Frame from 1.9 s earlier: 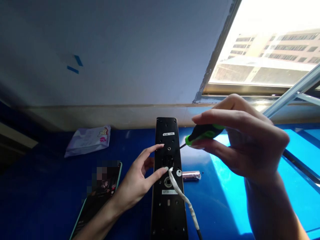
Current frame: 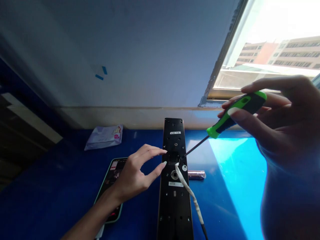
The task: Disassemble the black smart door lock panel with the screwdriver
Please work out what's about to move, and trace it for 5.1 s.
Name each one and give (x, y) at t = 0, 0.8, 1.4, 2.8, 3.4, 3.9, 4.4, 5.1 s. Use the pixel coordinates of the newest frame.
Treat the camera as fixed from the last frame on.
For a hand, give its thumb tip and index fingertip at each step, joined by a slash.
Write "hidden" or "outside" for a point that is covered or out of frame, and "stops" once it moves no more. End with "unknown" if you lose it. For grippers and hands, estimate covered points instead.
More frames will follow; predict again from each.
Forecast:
green and black screwdriver: (231, 117) (191, 127) (187, 135) (185, 134) (166, 157) (171, 154) (178, 154) (165, 153)
left hand: (163, 161)/(168, 154) (163, 165)/(166, 165) (165, 168)/(164, 171) (165, 172)/(168, 162) (165, 176)/(167, 167) (164, 168)/(165, 162) (165, 167)/(165, 167) (167, 172)/(167, 162)
right hand: (228, 113)/(243, 92) (187, 124)/(196, 105) (182, 138)/(192, 110) (182, 147)/(188, 105) (169, 169)/(147, 146) (173, 167)/(161, 139) (173, 167)/(176, 133) (166, 165)/(153, 137)

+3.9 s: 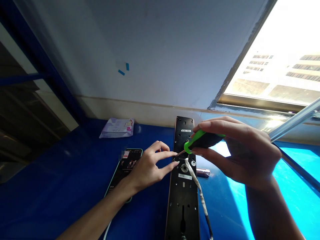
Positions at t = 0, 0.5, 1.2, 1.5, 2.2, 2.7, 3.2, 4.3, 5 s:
green and black screwdriver: (200, 141) (208, 140) (192, 141) (192, 139) (197, 139) (196, 136) (197, 141) (200, 147) (201, 152)
left hand: (175, 161)/(177, 156) (176, 160)/(177, 160) (178, 165)/(179, 155) (178, 165)/(179, 149) (181, 164)/(180, 145) stops
right hand: (195, 155)/(203, 124) (196, 154)/(218, 120) (188, 153)/(189, 124) (196, 147)/(186, 120) (200, 140)/(198, 117) (208, 135)/(197, 110) (199, 145)/(199, 127) (185, 148)/(191, 140) (194, 152)/(185, 146)

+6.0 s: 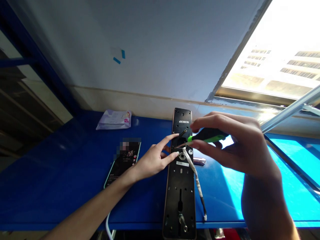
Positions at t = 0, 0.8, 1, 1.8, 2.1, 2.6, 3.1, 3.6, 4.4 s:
green and black screwdriver: (202, 137) (194, 129) (193, 129) (186, 126) (187, 127) (187, 130) (193, 128) (197, 135) (199, 134)
left hand: (179, 153)/(179, 135) (180, 153)/(184, 147) (180, 153)/(181, 148) (179, 152)/(176, 149) (179, 152)/(176, 147) (179, 153)/(176, 146) (179, 153)/(177, 140) stops
right hand: (193, 142)/(190, 134) (194, 141)/(188, 124) (192, 139)/(188, 119) (194, 130)/(183, 104) (192, 132)/(181, 107) (189, 135)/(180, 113) (187, 135)/(189, 112) (185, 134)/(192, 134) (190, 134)/(182, 134)

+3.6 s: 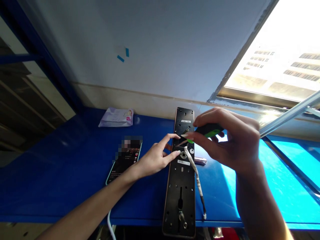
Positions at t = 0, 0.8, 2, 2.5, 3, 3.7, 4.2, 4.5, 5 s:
green and black screwdriver: (200, 133) (202, 133) (202, 132) (195, 134) (187, 124) (193, 125) (197, 124) (199, 123) (197, 125)
right hand: (188, 132)/(196, 132) (193, 132)/(186, 132) (191, 136)/(183, 124) (187, 140)/(180, 131) (188, 134)/(175, 121) (196, 128)/(190, 106) (206, 129)/(200, 100) (207, 128)/(200, 101) (204, 125)/(200, 96)

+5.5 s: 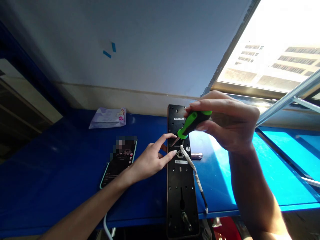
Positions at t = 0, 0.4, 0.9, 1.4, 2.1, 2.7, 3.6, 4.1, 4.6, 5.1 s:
green and black screwdriver: (190, 124) (193, 123) (196, 126) (187, 120) hidden (223, 128) (202, 162) (196, 152) stops
black smart door lock panel: (180, 160) (180, 160) (180, 160) (180, 159) (179, 159) (179, 159) (173, 150) (172, 143) stops
left hand: (177, 152)/(176, 139) (177, 152)/(177, 138) (177, 152)/(176, 139) (177, 152)/(177, 139) (177, 150)/(175, 136) (178, 151)/(175, 137) (172, 141)/(171, 130) (171, 134)/(170, 123) (178, 140)/(177, 133) (177, 140)/(175, 135)
right hand: (192, 133)/(195, 104) (192, 129)/(196, 102) (195, 132)/(197, 106) (191, 127)/(184, 96) (185, 144)/(176, 134) (212, 135)/(228, 117) (190, 160)/(192, 158) (187, 146)/(187, 141) (203, 123)/(201, 117) (192, 123)/(193, 119)

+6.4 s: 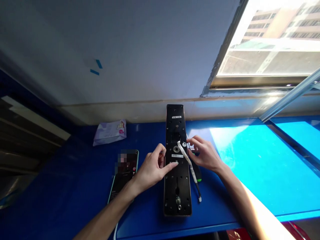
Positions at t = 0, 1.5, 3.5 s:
left hand: (177, 163)/(165, 160) (169, 152)/(164, 165) (131, 179)/(113, 157)

